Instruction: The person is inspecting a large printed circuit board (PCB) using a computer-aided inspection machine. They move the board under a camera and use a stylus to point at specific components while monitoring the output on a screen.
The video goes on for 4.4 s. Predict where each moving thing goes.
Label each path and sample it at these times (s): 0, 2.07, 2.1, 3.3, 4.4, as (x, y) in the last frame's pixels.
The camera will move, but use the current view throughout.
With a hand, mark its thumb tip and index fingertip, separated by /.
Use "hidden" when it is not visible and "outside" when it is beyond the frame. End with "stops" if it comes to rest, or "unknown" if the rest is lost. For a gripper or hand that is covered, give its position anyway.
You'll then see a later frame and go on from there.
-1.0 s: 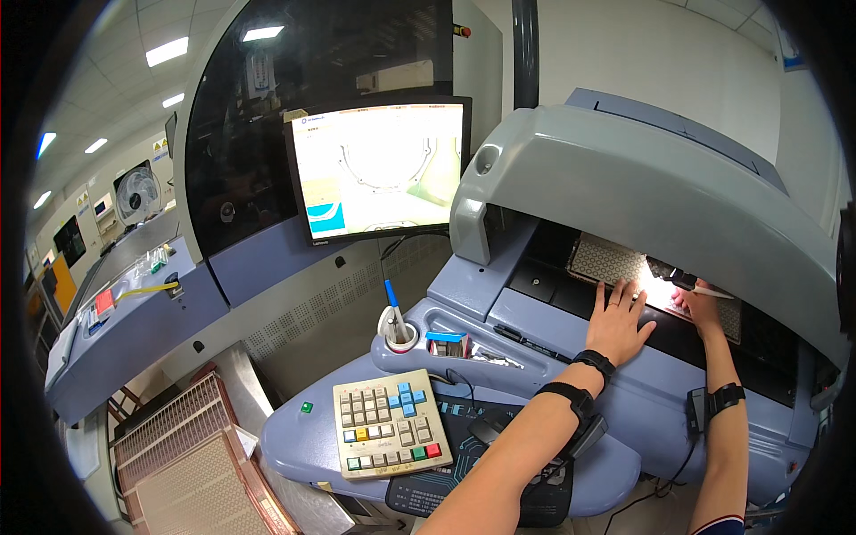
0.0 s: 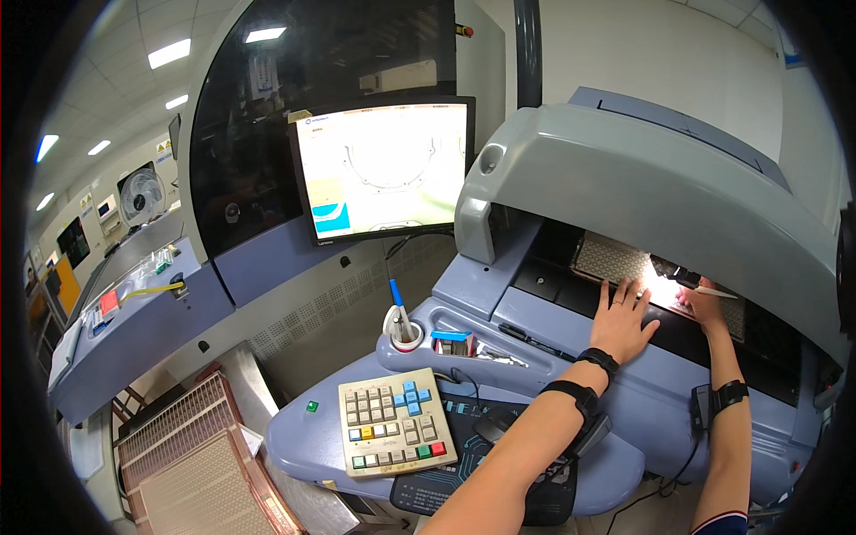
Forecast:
white pen-shaped craft knife: (713, 292) (718, 294) (716, 296) (606, 501) (602, 501)
right hand: (682, 286)/(684, 270) (685, 285)/(686, 277) (686, 286)/(687, 278) (585, 478)/(579, 475) (579, 479)/(575, 474)

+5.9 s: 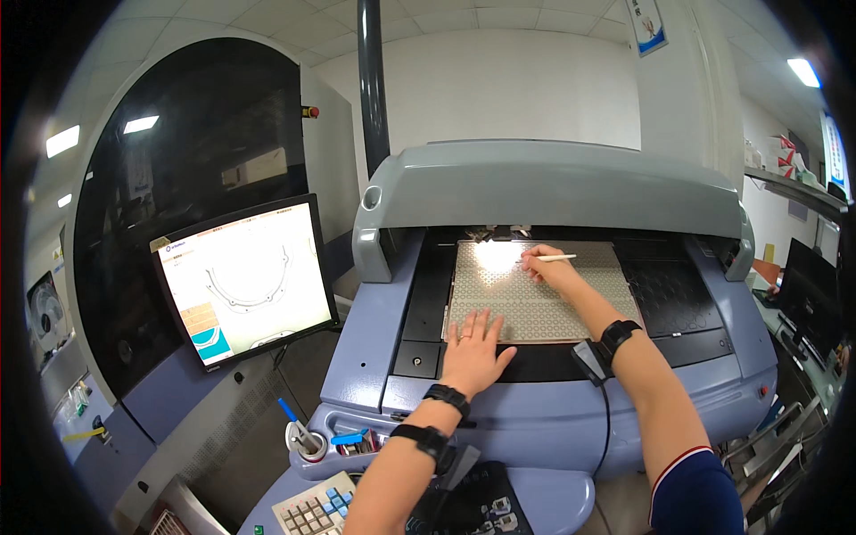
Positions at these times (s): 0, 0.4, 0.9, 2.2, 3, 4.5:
white pen-shaped craft knife: (550, 258) (535, 245) stops
right hand: (524, 258)/(524, 260) (511, 243)/(513, 246) stops

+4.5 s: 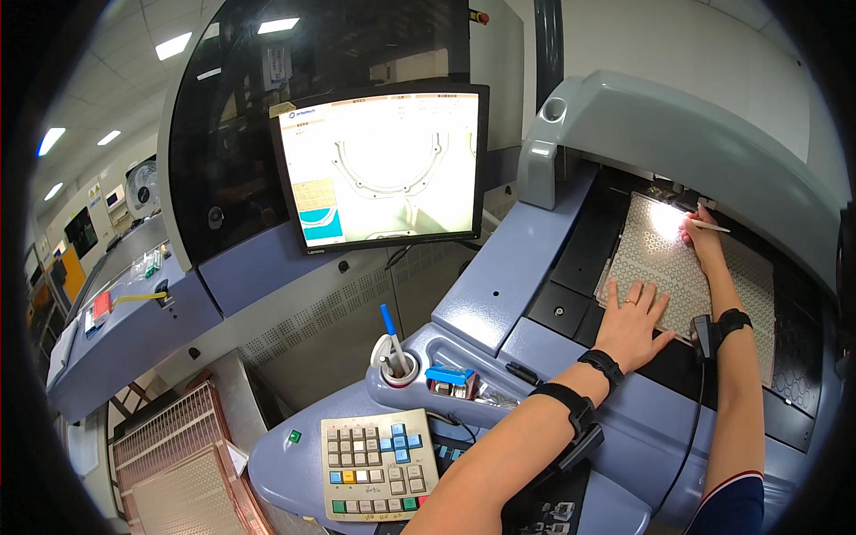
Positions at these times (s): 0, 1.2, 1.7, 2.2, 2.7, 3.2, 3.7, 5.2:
white pen-shaped craft knife: (708, 225) (708, 224) (714, 233) (706, 488) outside outside outside (665, 482)
right hand: (685, 218)/(686, 218) (686, 215)/(688, 220) (689, 222)/(690, 226) (687, 468)/(678, 463) (614, 526)/(604, 522) (599, 526)/(592, 522) (605, 530)/(595, 533) (658, 466)/(617, 473)

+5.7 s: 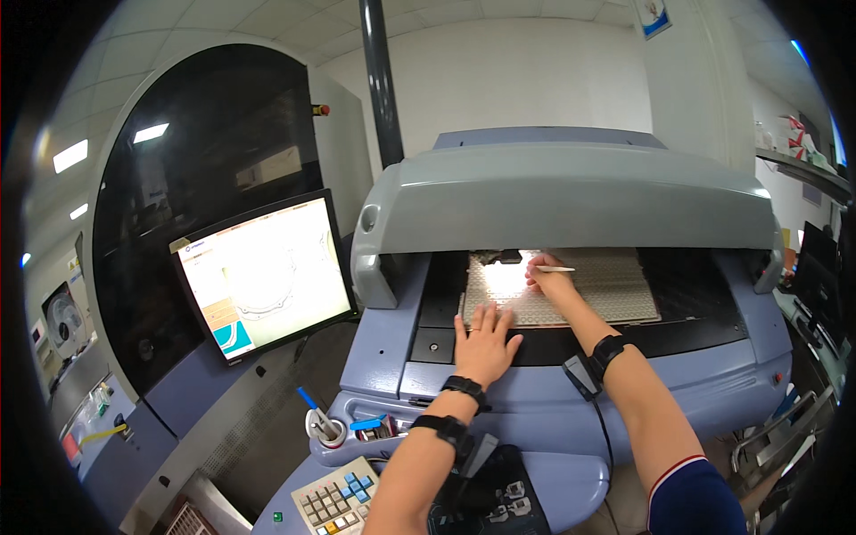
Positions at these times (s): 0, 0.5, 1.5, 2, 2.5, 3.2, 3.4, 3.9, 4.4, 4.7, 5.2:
white pen-shaped craft knife: (551, 269) (551, 258) (552, 260) (552, 260) (552, 262) (553, 261) (554, 260) (591, 356) (589, 490) (581, 500) (588, 496)
right hand: (528, 266)/(529, 267) (529, 258)/(532, 256) (533, 259)/(538, 259) (531, 260)/(537, 259) (533, 261)/(537, 261) (531, 261)/(537, 260) (531, 260)/(536, 260) (560, 348)/(553, 352) (558, 483)/(551, 487) stops

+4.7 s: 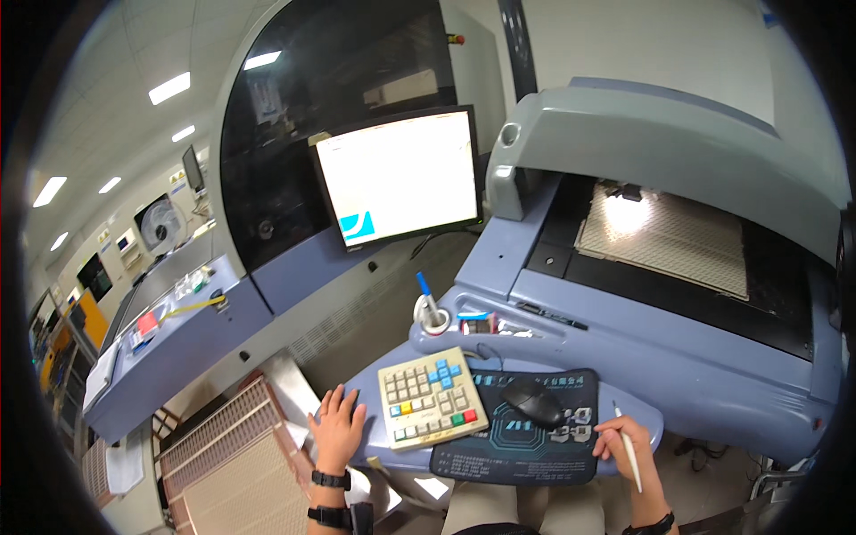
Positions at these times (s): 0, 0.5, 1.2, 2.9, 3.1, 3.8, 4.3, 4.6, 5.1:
white pen-shaped craft knife: (629, 449) (636, 447) (636, 452) (660, 211) stops
right hand: (608, 430)/(600, 431) (613, 428)/(605, 431) (615, 432)/(605, 435) (644, 207)/(655, 194) (644, 206)/(655, 193) (646, 205)/(657, 193) (648, 205)/(659, 193) (641, 208)/(656, 192) (644, 208)/(653, 197)

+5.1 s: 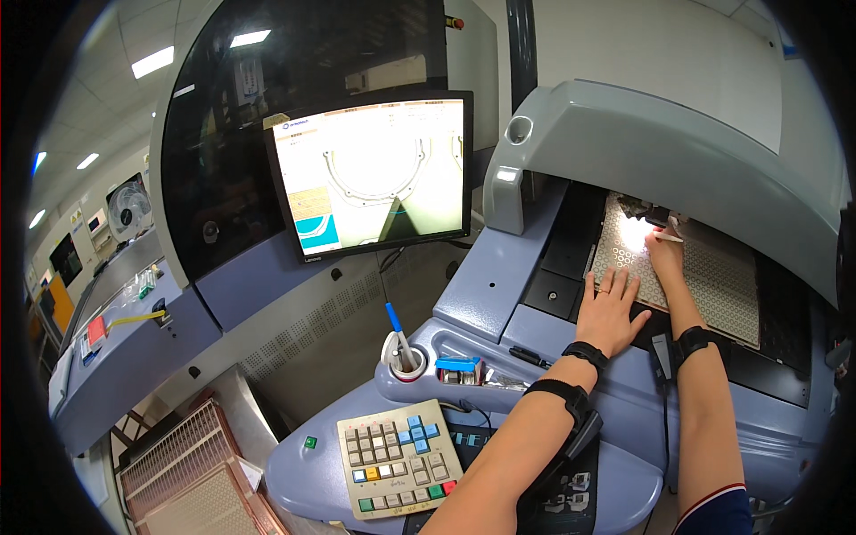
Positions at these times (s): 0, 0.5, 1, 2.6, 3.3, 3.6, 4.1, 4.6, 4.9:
white pen-shaped craft knife: (667, 237) (668, 237) (671, 241) (668, 240) (685, 480) (640, 505) (631, 514) stops
right hand: (651, 233)/(659, 220) (656, 229)/(668, 211) (654, 227)/(658, 230) (649, 230)/(655, 230) (662, 456)/(649, 462) (621, 483)/(608, 489) (608, 494)/(601, 496) stops

